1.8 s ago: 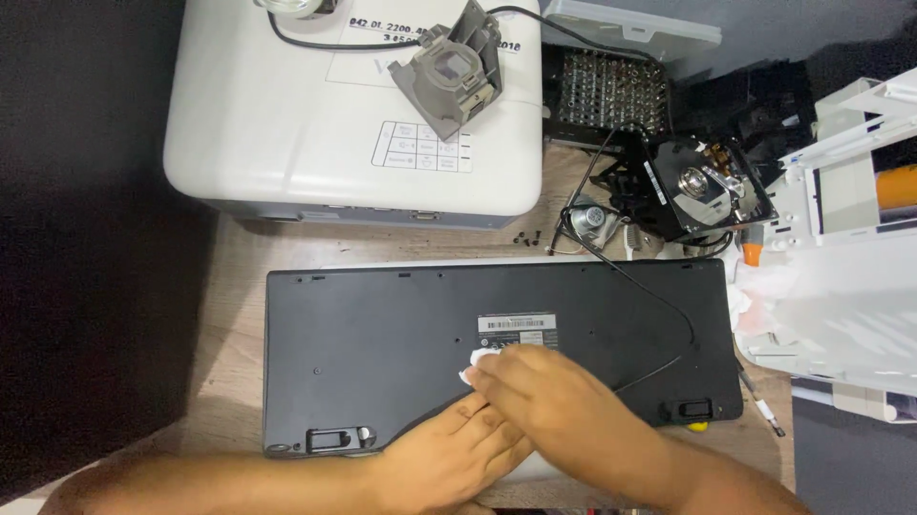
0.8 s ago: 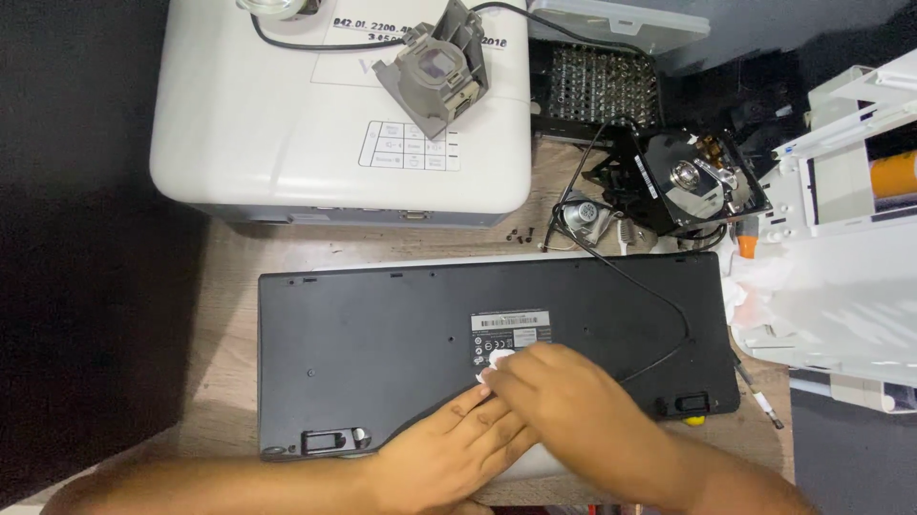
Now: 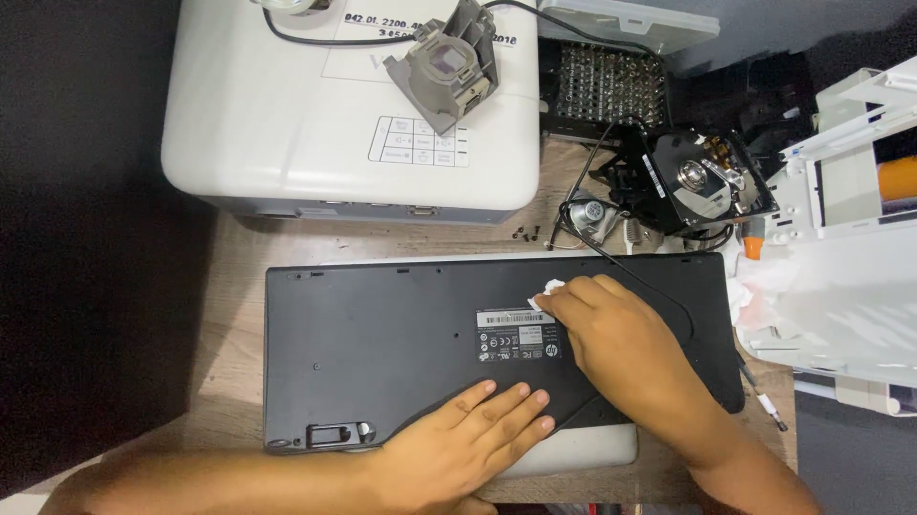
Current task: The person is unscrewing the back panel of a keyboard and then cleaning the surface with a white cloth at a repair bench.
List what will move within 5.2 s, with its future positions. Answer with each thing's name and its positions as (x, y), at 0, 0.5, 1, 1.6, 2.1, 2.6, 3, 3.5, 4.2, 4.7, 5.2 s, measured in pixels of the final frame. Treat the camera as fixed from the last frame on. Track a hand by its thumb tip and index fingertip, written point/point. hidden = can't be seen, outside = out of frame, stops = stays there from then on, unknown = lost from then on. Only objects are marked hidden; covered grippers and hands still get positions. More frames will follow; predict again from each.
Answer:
white cloth: (546, 292) (524, 313) (552, 275) (511, 349) (510, 352) (554, 250) (601, 262) (574, 282) (580, 267) (499, 347) (558, 282)
left hand: (502, 513)/(548, 424) outside/(548, 425) outside/(549, 423) (502, 513)/(548, 424) outside/(548, 427) outside/(551, 424) outside/(550, 425) outside/(553, 420) (506, 458)/(553, 426) (477, 460)/(494, 380) (429, 283)/(422, 257)
right hand: (570, 323)/(538, 300) (540, 358)/(512, 332) (573, 306)/(543, 280) (527, 389)/(504, 361) (534, 393)/(502, 364) (562, 304)/(535, 264) (576, 309)/(579, 270) (587, 304)/(572, 295) (598, 293)/(584, 281) (519, 383)/(498, 362) (576, 306)/(563, 287)

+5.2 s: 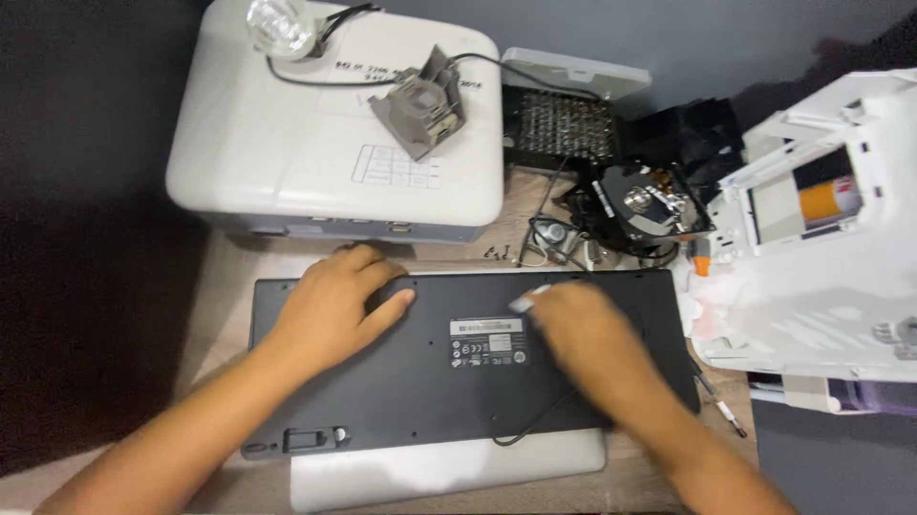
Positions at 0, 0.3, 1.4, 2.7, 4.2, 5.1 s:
white cloth: (527, 299) (525, 292) (575, 283) (600, 307) (657, 278) (667, 340)
left hand: (408, 298)/(403, 275) (407, 294)/(403, 272) (424, 319)/(412, 271) (422, 319)/(412, 271) (425, 318)/(413, 270) (423, 327)/(410, 279)
right hand: (544, 321)/(532, 304) (538, 324)/(513, 308) (599, 309)/(575, 288) (615, 322)/(596, 311) (666, 285)/(654, 276) (676, 359)/(668, 337)

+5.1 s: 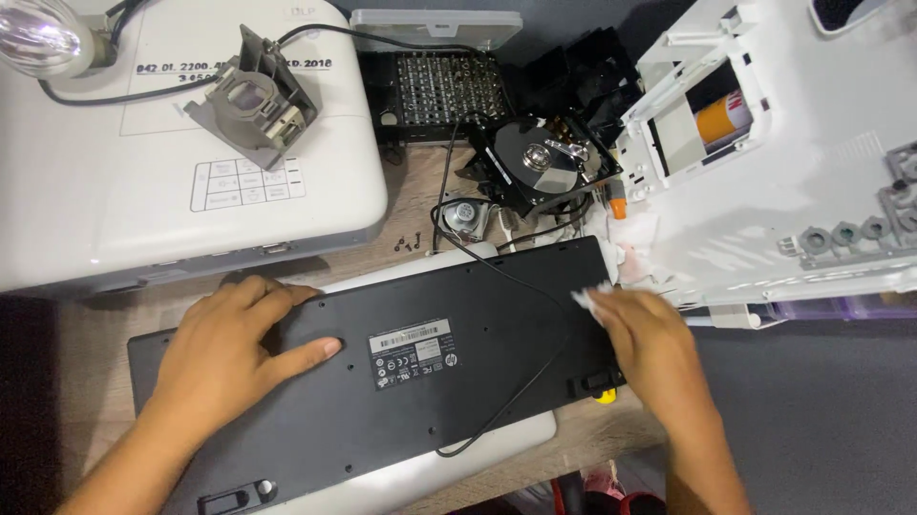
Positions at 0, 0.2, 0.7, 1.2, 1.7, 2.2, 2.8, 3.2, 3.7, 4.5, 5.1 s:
white cloth: (590, 298) (588, 287) (610, 341) (613, 344) (599, 363) (587, 382) (633, 374) (594, 377) (586, 360) (584, 369) (581, 360)
right hand: (602, 315)/(591, 294) (600, 308)/(583, 288) (622, 366)/(611, 337) (622, 362)/(614, 339) (606, 384)/(597, 360) (624, 416)/(570, 385) (650, 397)/(621, 377) (594, 405)/(609, 384) (594, 379)/(592, 365) (595, 391)/(590, 376) (583, 378)/(569, 370)

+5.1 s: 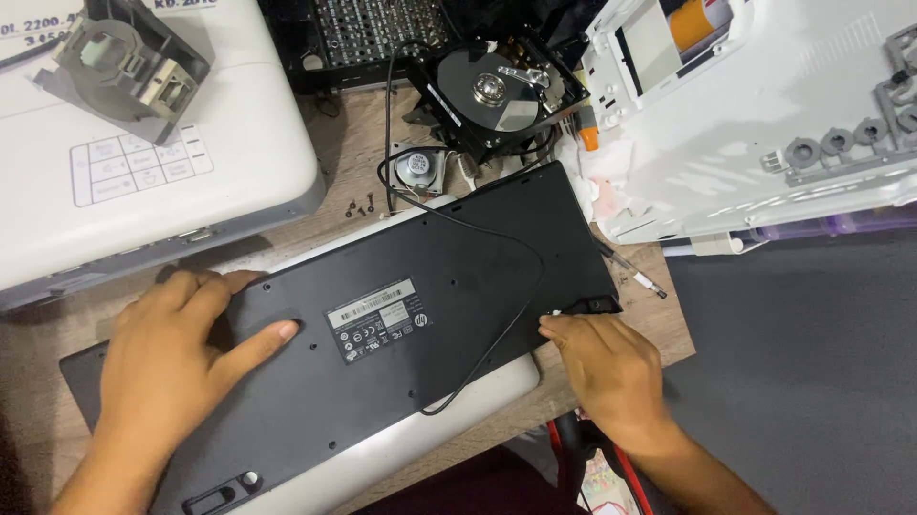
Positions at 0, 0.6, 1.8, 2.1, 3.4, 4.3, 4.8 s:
white cloth: (555, 315) (543, 321) (576, 323) (598, 311) (606, 325) (667, 316) (602, 354)
right hand: (558, 332)/(542, 327) (572, 344)/(549, 316) (586, 334)/(583, 315) (603, 337)/(604, 311) (616, 347)/(605, 323) (644, 312)/(644, 294) (578, 362)/(576, 315)

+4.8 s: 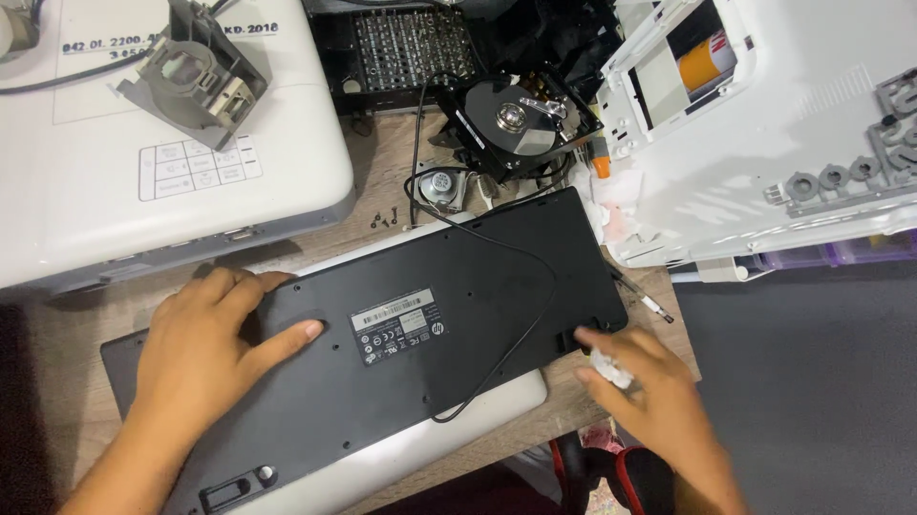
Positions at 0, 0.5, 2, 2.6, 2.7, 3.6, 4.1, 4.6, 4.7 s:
white cloth: (610, 369) (560, 288) (503, 250) (493, 234) (496, 225) stops
right hand: (587, 376)/(587, 330) (555, 313)/(555, 298) (545, 273)/(490, 252) (529, 278)/(511, 233) (610, 261)/(616, 223) unknown

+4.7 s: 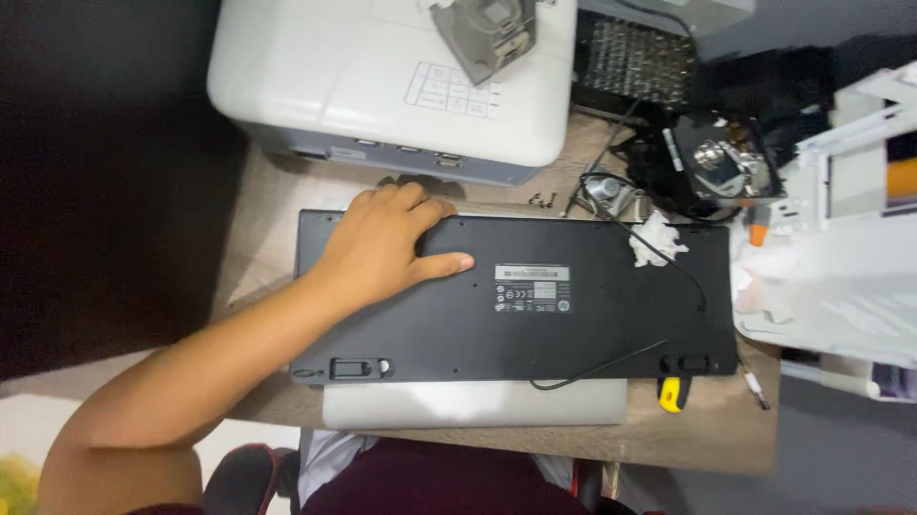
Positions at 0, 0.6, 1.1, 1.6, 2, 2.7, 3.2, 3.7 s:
white cloth: (656, 240) (647, 234) (646, 258) (679, 245) (675, 255) (692, 246) (597, 257) (626, 263)
right hand: (824, 285)/(829, 273) (650, 250)/(643, 228) (658, 275)/(643, 253) (676, 259)/(675, 248) (675, 268)/(672, 256) (700, 250)/(701, 245) (618, 285)/(600, 254) (637, 283)/(628, 261)

